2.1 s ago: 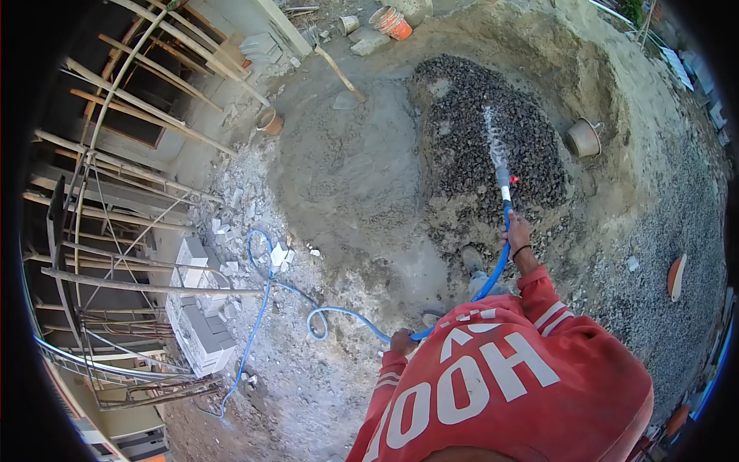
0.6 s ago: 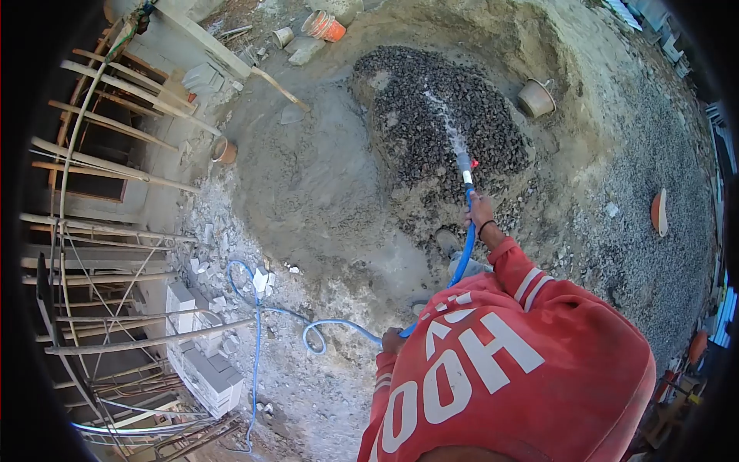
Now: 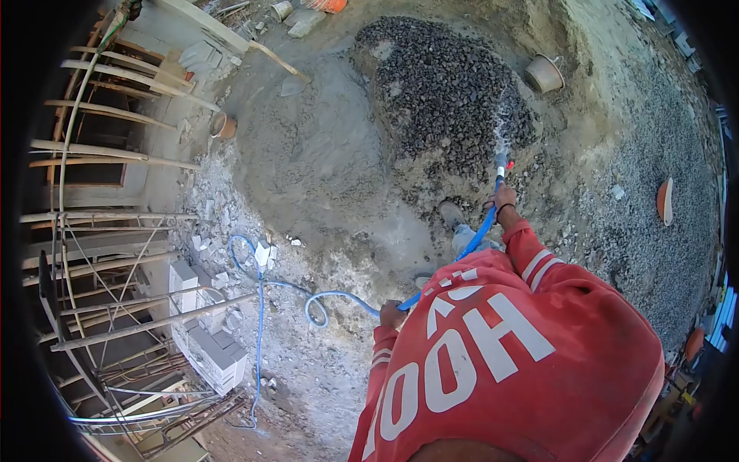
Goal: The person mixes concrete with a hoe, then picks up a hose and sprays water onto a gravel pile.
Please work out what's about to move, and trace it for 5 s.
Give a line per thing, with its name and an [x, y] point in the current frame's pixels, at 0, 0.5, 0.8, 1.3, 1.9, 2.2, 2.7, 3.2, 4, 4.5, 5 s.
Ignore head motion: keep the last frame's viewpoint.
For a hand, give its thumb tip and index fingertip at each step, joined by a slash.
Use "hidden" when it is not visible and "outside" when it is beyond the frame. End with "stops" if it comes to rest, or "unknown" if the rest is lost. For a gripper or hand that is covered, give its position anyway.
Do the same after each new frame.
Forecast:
blue water hose with nozzle: [482, 232] [486, 228] [486, 232] [484, 229] [490, 226] [491, 224] [481, 217] [478, 215] [471, 213] stops
right hand: [502, 179]/[495, 187] [509, 183]/[503, 191] [509, 190]/[504, 195] [504, 182]/[499, 189] [518, 180]/[512, 187] [513, 173]/[507, 178] [487, 155]/[485, 157] [482, 152]/[478, 154] [468, 149]/[464, 152] stops

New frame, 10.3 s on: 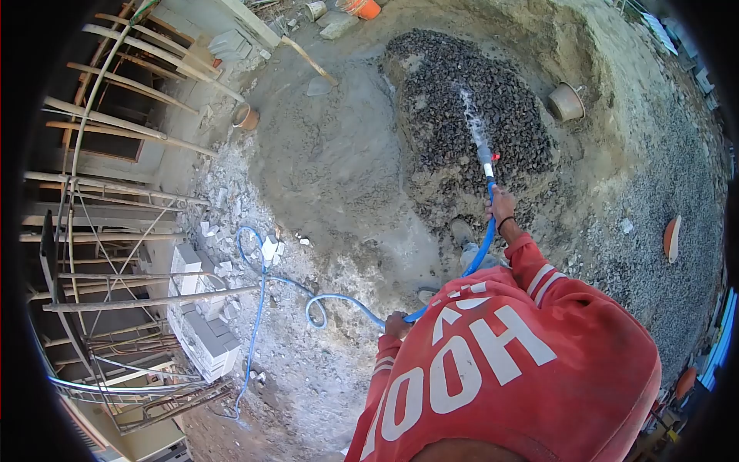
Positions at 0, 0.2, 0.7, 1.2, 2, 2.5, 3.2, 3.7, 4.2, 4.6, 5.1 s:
right hand: [496, 185]/[493, 189] [495, 185]/[492, 188] [492, 184]/[489, 186] [496, 183]/[491, 188] [504, 187]/[500, 191] [494, 180]/[490, 182] [508, 190]/[504, 194] [505, 184]/[501, 187] [511, 191]/[506, 195] [484, 183]/[479, 190] [481, 190]/[478, 198]

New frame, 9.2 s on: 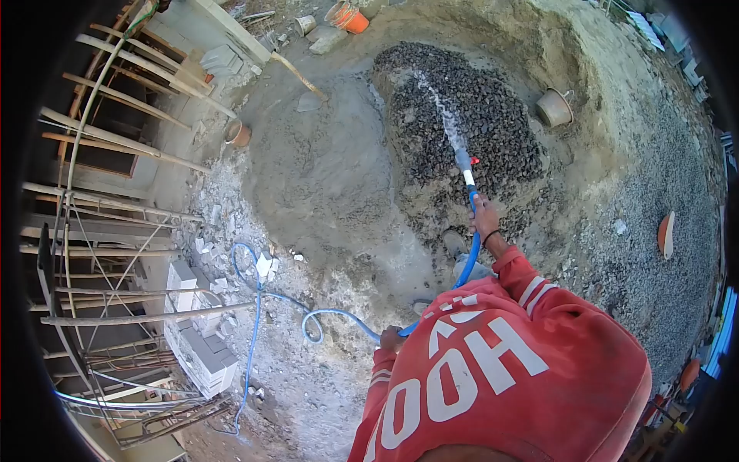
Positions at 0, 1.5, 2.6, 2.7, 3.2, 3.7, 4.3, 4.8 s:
right hand: [476, 195]/[473, 199] [478, 194]/[474, 195] [512, 216]/[505, 223] [512, 216]/[505, 222] [489, 214]/[485, 223] [470, 197]/[469, 203] stops

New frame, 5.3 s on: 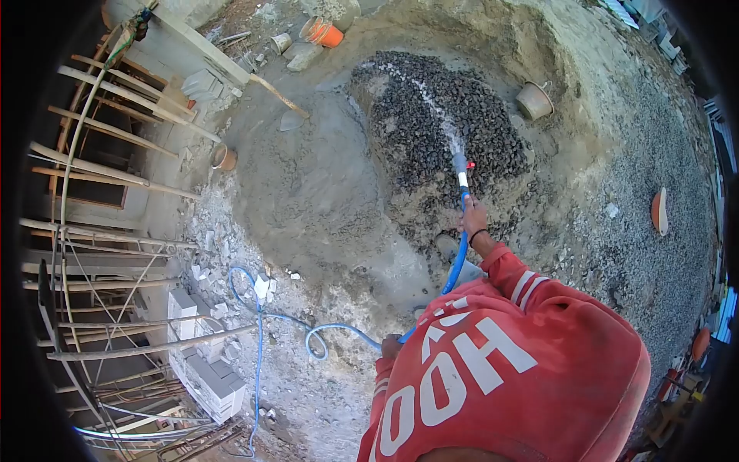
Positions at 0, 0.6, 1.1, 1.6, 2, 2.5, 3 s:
blue water hose with nozzle: [461, 255] [463, 259] [462, 257] [474, 255] [437, 242] [446, 241] [437, 244]
left hand: [406, 337]/[398, 338] [406, 338]/[398, 338] [411, 343]/[401, 340] [409, 334]/[405, 333] [435, 265]/[436, 274] [444, 269]/[441, 274] [439, 274]/[436, 275]
right hand: [466, 196]/[463, 198] [464, 198]/[459, 201] [464, 196]/[458, 200] [487, 207]/[482, 211] [444, 219]/[447, 221] [457, 199]/[463, 187] [451, 190]/[454, 188]

